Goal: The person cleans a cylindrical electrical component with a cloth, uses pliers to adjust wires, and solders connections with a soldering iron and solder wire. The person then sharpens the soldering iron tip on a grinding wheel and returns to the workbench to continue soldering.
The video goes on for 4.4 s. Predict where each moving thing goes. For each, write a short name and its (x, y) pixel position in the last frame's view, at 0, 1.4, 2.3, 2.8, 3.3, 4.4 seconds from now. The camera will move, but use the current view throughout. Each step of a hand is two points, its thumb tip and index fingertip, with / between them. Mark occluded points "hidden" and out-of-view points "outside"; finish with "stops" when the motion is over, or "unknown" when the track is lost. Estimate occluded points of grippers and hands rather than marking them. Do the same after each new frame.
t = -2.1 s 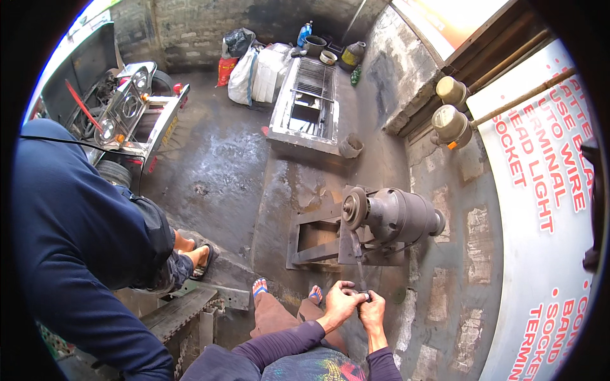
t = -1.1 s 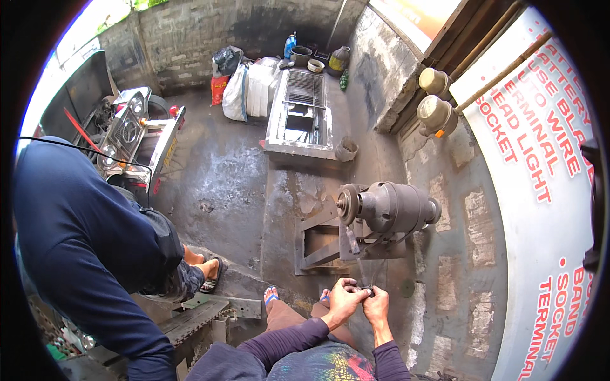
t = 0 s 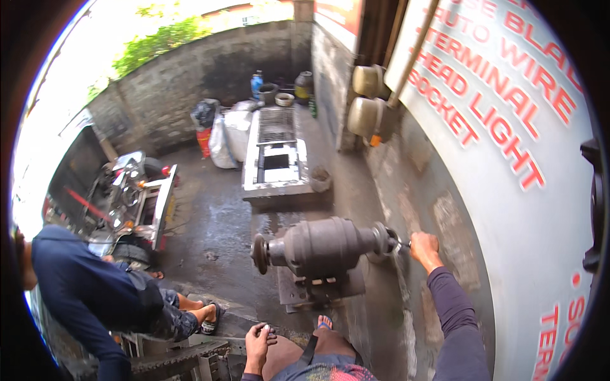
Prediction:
large soldering iron with a dark handle: (400, 245) hidden outside outside hidden hidden
left hand: (266, 327)/(266, 325) (332, 265)/(333, 267) outside outside outside unknown
right hand: (416, 248)/(418, 246) (436, 282)/(431, 294) outside outside unknown

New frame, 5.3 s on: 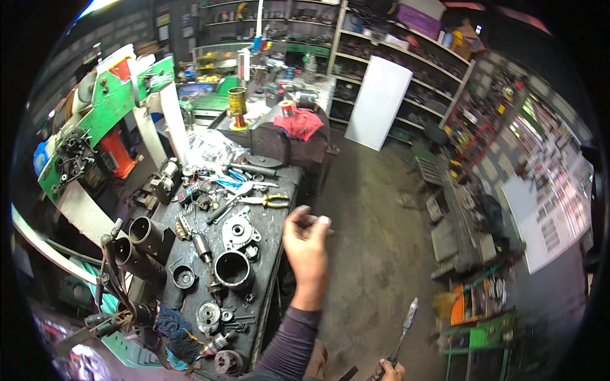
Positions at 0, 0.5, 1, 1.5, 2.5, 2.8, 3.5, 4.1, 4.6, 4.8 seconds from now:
large soldering iron with a dark handle: (401, 338) (391, 198) (314, 96) (282, 114) (238, 80) (244, 70) (298, 90) (301, 93) stops
red spool of solder wire: (287, 109) (287, 103) (319, 93) (309, 117) (253, 106) (248, 88) (244, 68) stops
left hand: (329, 222)/(313, 211) (288, 111)/(268, 102) (305, 126)/(282, 123) (304, 150)/(291, 155) (250, 145)/(231, 152) (242, 123)/(222, 129) (234, 84)/(224, 77) stops
right hand: (382, 361)/(382, 365) (381, 222)/(384, 224) (324, 124)/(315, 125) (303, 139)/(305, 139) (239, 69)/(239, 69) (263, 52)/(257, 51) (317, 94)/(314, 90) (319, 99)/(317, 97) (320, 103)/(318, 101) (322, 104)/(320, 102)

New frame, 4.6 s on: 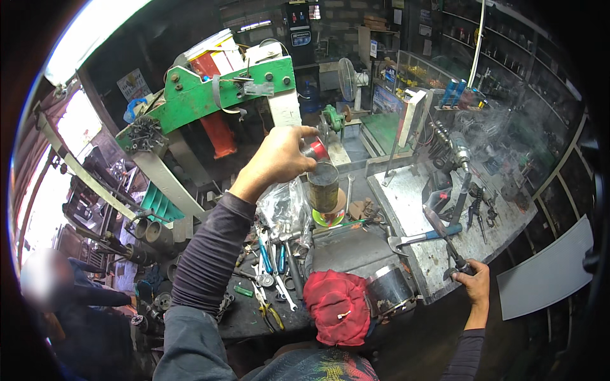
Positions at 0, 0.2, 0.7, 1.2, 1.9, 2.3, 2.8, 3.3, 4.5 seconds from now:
large soldering iron with a dark handle: (448, 243) (448, 244) (447, 249) (433, 253) (436, 249) (436, 251) (436, 253) (435, 255) (204, 239)
red spool of solder wire: (314, 150) (313, 154) (317, 157) (369, 167) (408, 190) (405, 188) (406, 190) (406, 198) (337, 277)
left hand: (306, 162)/(312, 133) (309, 166)/(314, 138) (315, 168)/(319, 138) (362, 184)/(362, 145) (401, 206)/(400, 173) (396, 202)/(396, 170) (397, 204)/(398, 172) (398, 211)/(399, 177) (162, 221)/(163, 215)
right hand: (454, 276)/(458, 269) (455, 280)/(457, 272) (451, 287)/(454, 279) (432, 287)/(439, 277) (432, 286)/(435, 277) (431, 287)/(434, 278) (431, 288)/(434, 281) (432, 289)/(434, 281) (218, 276)/(229, 268)

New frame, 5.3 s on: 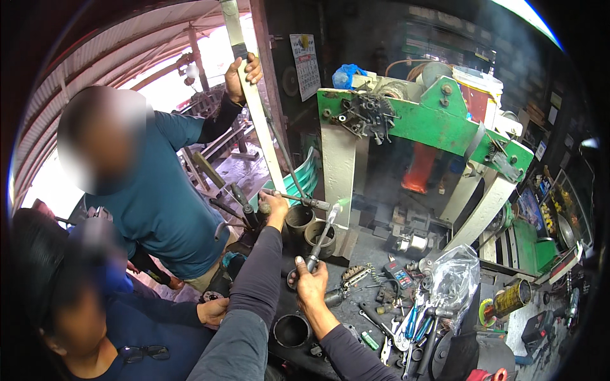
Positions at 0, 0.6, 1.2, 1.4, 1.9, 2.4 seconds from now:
large soldering iron with a dark handle: (321, 238) (315, 243) (308, 249) stops
left hand: (274, 192)/(265, 192) (272, 190)/(269, 189) (276, 187)/(268, 192) (283, 181)/(281, 185) (453, 363)/(462, 344) outside
right hand: (297, 257)/(305, 260) (300, 255)/(300, 256) (312, 298)/(315, 295) (315, 353)/(317, 348) outside unknown

